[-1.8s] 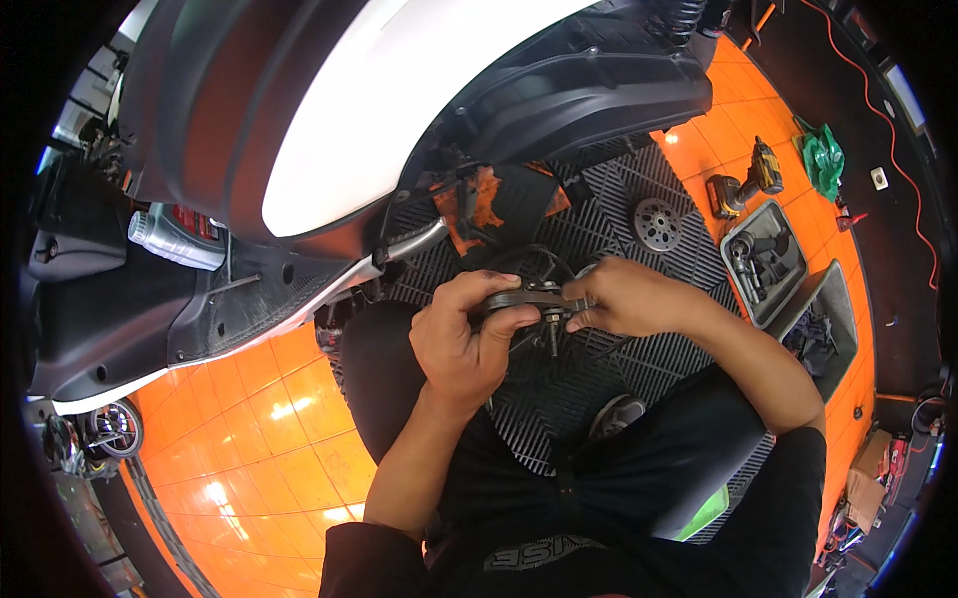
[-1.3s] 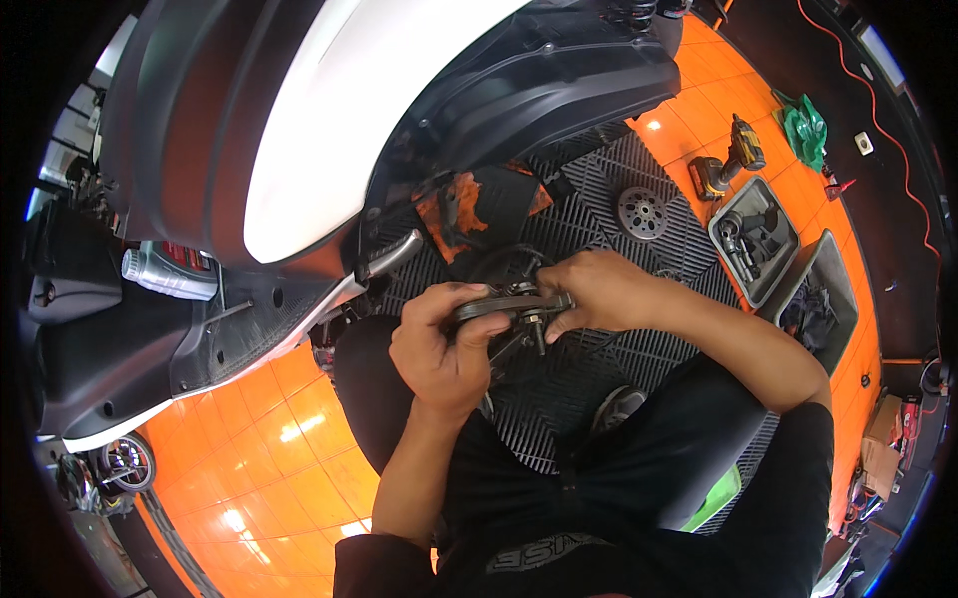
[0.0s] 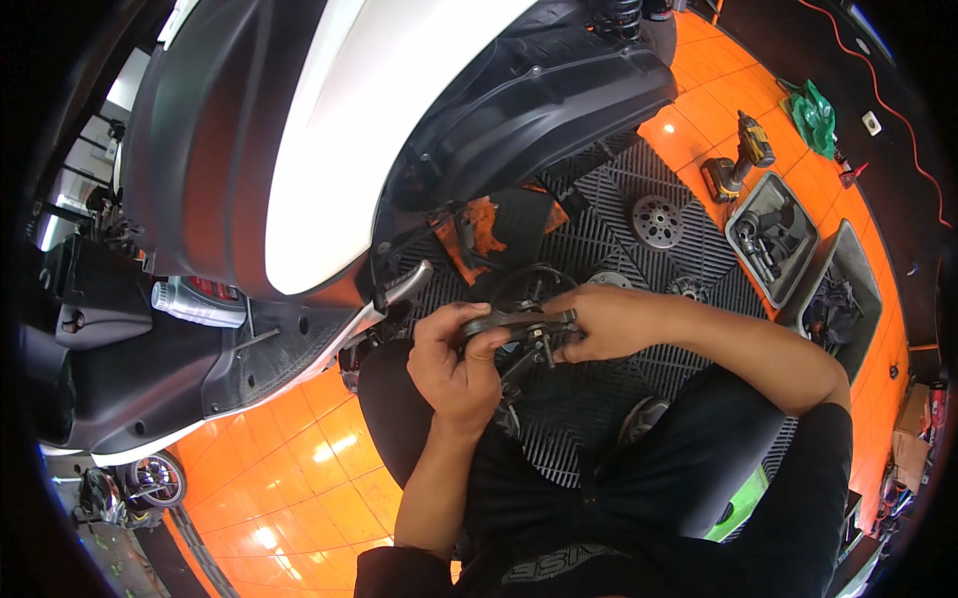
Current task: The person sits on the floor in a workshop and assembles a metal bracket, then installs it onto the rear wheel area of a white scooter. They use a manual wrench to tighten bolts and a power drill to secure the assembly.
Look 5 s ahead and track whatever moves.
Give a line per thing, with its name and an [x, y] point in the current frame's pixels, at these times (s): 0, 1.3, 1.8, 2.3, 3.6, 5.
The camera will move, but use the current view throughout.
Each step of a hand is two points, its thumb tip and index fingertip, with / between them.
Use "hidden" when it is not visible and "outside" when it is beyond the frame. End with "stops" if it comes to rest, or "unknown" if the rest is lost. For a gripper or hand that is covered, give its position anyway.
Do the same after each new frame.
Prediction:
left hand: [500, 324]/[470, 309] [507, 327]/[471, 310] [522, 335]/[481, 317] [520, 334]/[479, 315] [493, 338]/[455, 315] [519, 333]/[483, 315]
right hand: [564, 356]/[552, 328] [573, 358]/[556, 333] [572, 368]/[559, 338] [568, 358]/[564, 327] [566, 373]/[553, 347] [572, 349]/[569, 323]

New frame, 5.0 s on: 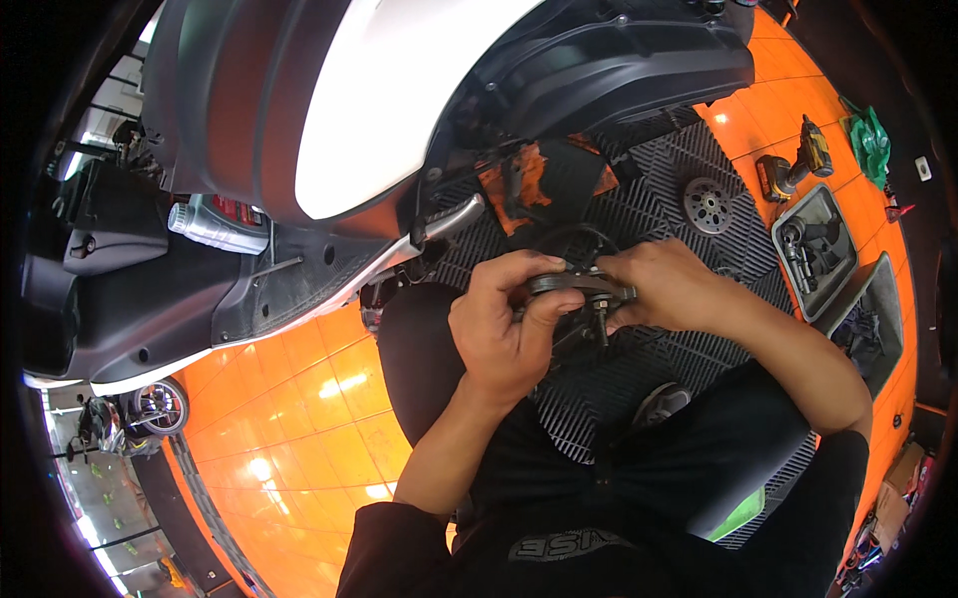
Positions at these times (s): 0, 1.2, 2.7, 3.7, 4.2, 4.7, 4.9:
dark metal bracket assembly: [585, 287] [597, 321] [573, 218] [517, 135] [513, 137] [544, 153] [535, 151]
left hand: [572, 289]/[535, 263] [592, 347]/[553, 296] [505, 195]/[516, 179] [493, 165]/[507, 154] [496, 170]/[502, 160] [484, 170]/[473, 160] [478, 169]/[471, 157]
right hand: [613, 317]/[613, 289] [596, 280]/[584, 290] [594, 150]/[577, 156] [535, 84]/[514, 81] [534, 83]/[511, 87] [540, 96]/[515, 93] [543, 97]/[519, 91]

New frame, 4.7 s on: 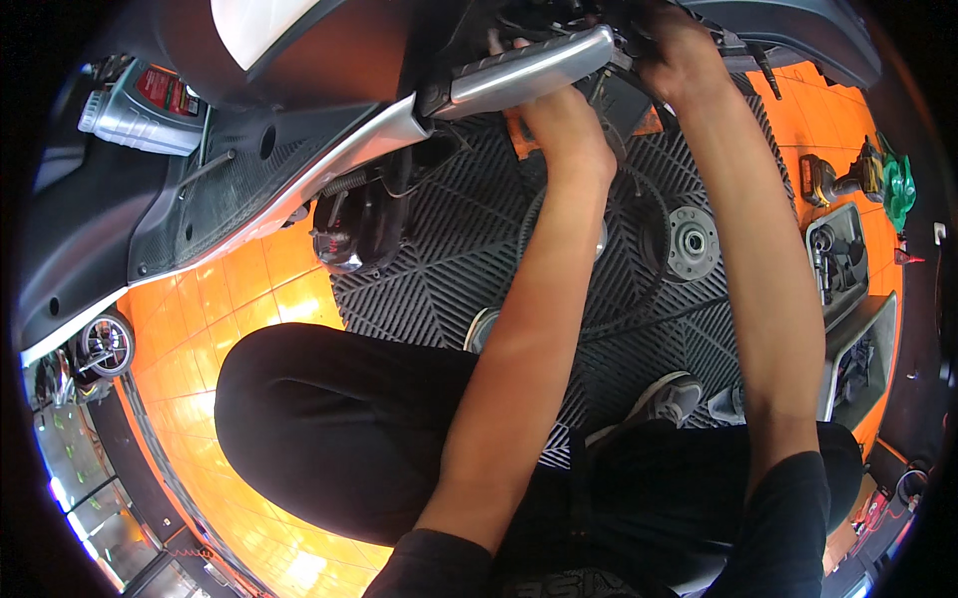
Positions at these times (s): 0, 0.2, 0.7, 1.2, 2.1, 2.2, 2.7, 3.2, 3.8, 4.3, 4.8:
dark metal bracket assembly: [618, 57] [607, 51] [553, 43] [555, 49] [568, 52] [569, 52] [568, 42] [568, 46] [582, 68] [578, 64] [569, 47]
left hand: [533, 54]/[510, 45] [527, 49]/[510, 38] [518, 26]/[527, 9] [530, 16]/outside [505, 3]/outside [503, 0]/outside outside outside outside [507, 11]/[555, 9] [499, 23]/[561, 20]
right hand: outside outside outside [558, 18]/[555, 4] outside outside outside outside outside [625, 2]/outside [625, 30]/[606, 10]

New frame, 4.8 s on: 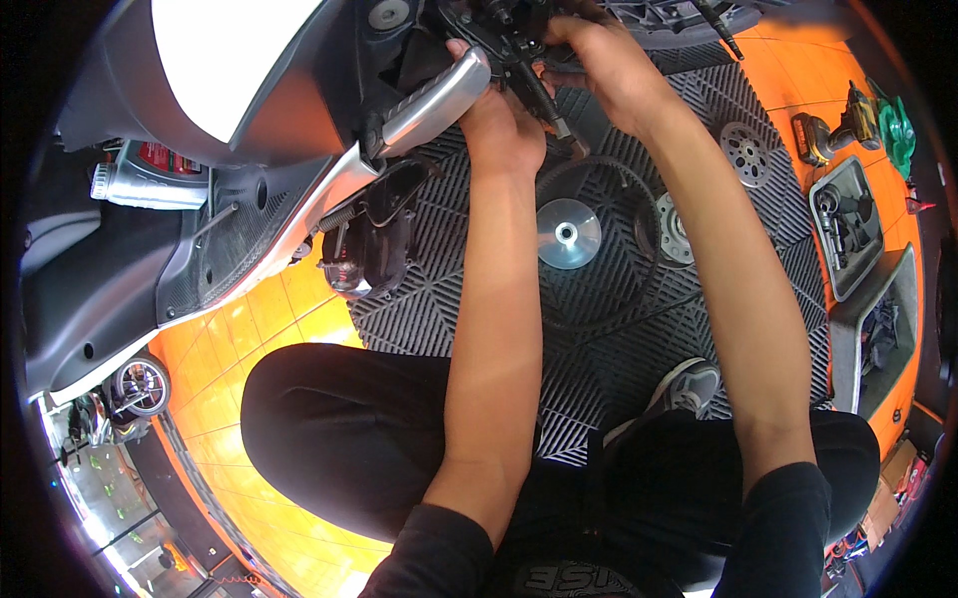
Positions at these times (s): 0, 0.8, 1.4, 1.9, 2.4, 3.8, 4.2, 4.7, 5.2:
dark metal bracket assembly: [512, 57] [513, 37] [524, 49] [540, 66] [497, 50] [510, 42] [510, 42] [485, 46] [480, 47]
left hand: [442, 50]/[503, 31] [454, 48]/[509, 25] [471, 82]/[504, 54] [546, 115]/[559, 98] [540, 108]/[557, 97] [541, 83]/[554, 81] [539, 92]/[544, 77] [527, 86]/[531, 77] [529, 89]/[531, 77]
right hand: [554, 28]/[539, 12] [534, 62]/[560, 14] [533, 61]/[540, 18] [536, 57]/[552, 21] [527, 71]/[535, 50] [532, 51]/[545, 53] [537, 69]/[535, 41] [497, 59]/[533, 50] [497, 61]/[539, 64]

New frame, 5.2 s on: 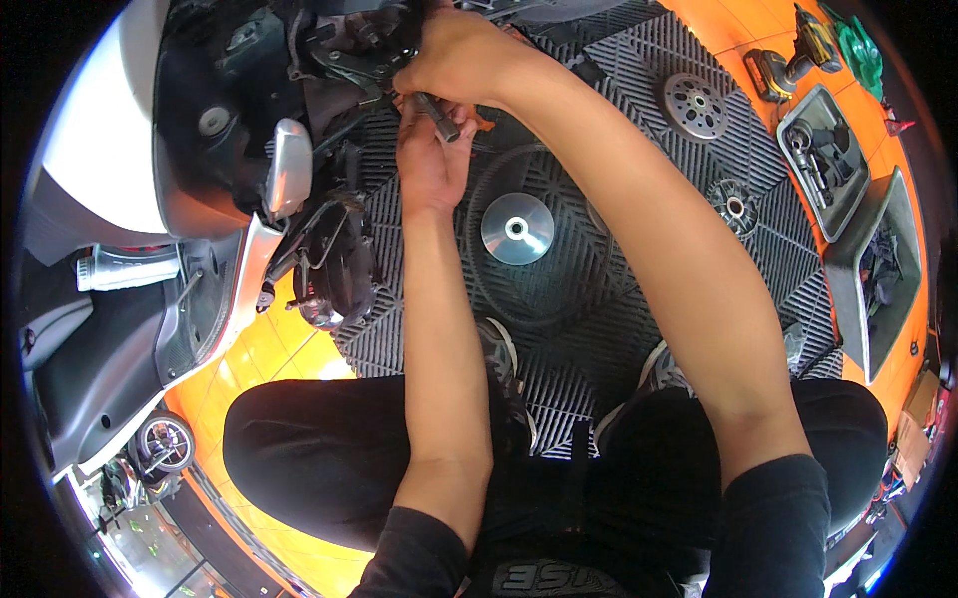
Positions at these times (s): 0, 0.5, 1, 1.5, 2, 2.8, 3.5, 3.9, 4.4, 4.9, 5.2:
dark metal bracket assembly: [374, 72] [388, 70] [406, 62] [400, 67] [403, 64] [401, 64] [398, 62] [397, 64] [401, 58] [408, 49] [413, 43]
left hand: [433, 98]/[433, 85] [391, 102]/[418, 79] [411, 80]/[430, 66] [397, 77]/[431, 61] [392, 81]/[425, 61] [320, 64]/[405, 21] [325, 49]/[387, 7] [332, 46]/[389, 4] [337, 39]/outside [339, 45]/[388, 6] [340, 42]/[393, 3]
right hand: [391, 82]/[440, 70] [413, 80]/[440, 40] [434, 72]/[439, 48] [432, 75]/[435, 55] [434, 75]/[434, 54] [410, 78]/[417, 42] [416, 73]/[431, 45] [410, 68]/[431, 36] [413, 69]/[417, 51] [422, 65]/[432, 33] [424, 62]/[440, 28]

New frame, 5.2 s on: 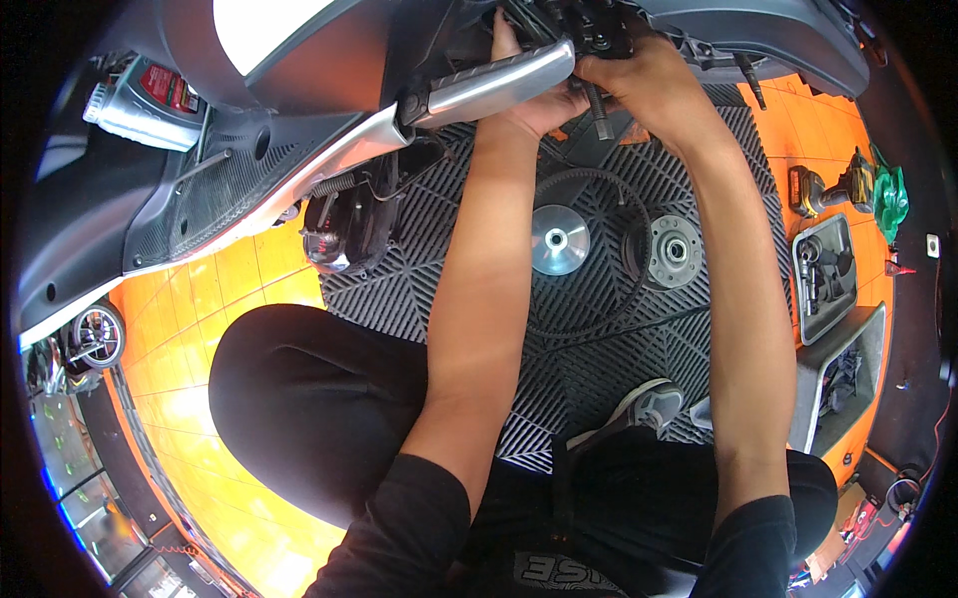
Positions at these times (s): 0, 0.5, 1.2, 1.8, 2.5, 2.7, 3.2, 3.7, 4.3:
dark metal bracket assembly: [573, 39] [564, 44] [563, 60] stops
left hand: outside [495, 2]/outside [484, 14]/[567, 17] [511, 18]/[567, 17] [503, 10]/[570, 12] [503, 11]/[571, 15] [482, 9]/[568, 22] [502, 14]/[567, 23] [488, 9]/[562, 15]
right hand: [588, 63]/[601, 40] [570, 69]/[605, 25] [580, 123]/[595, 142] [579, 114]/[587, 141] [584, 115]/[586, 140] [580, 114]/[577, 137] [577, 121]/[576, 139] [580, 116]/[561, 141] [586, 106]/[571, 136]

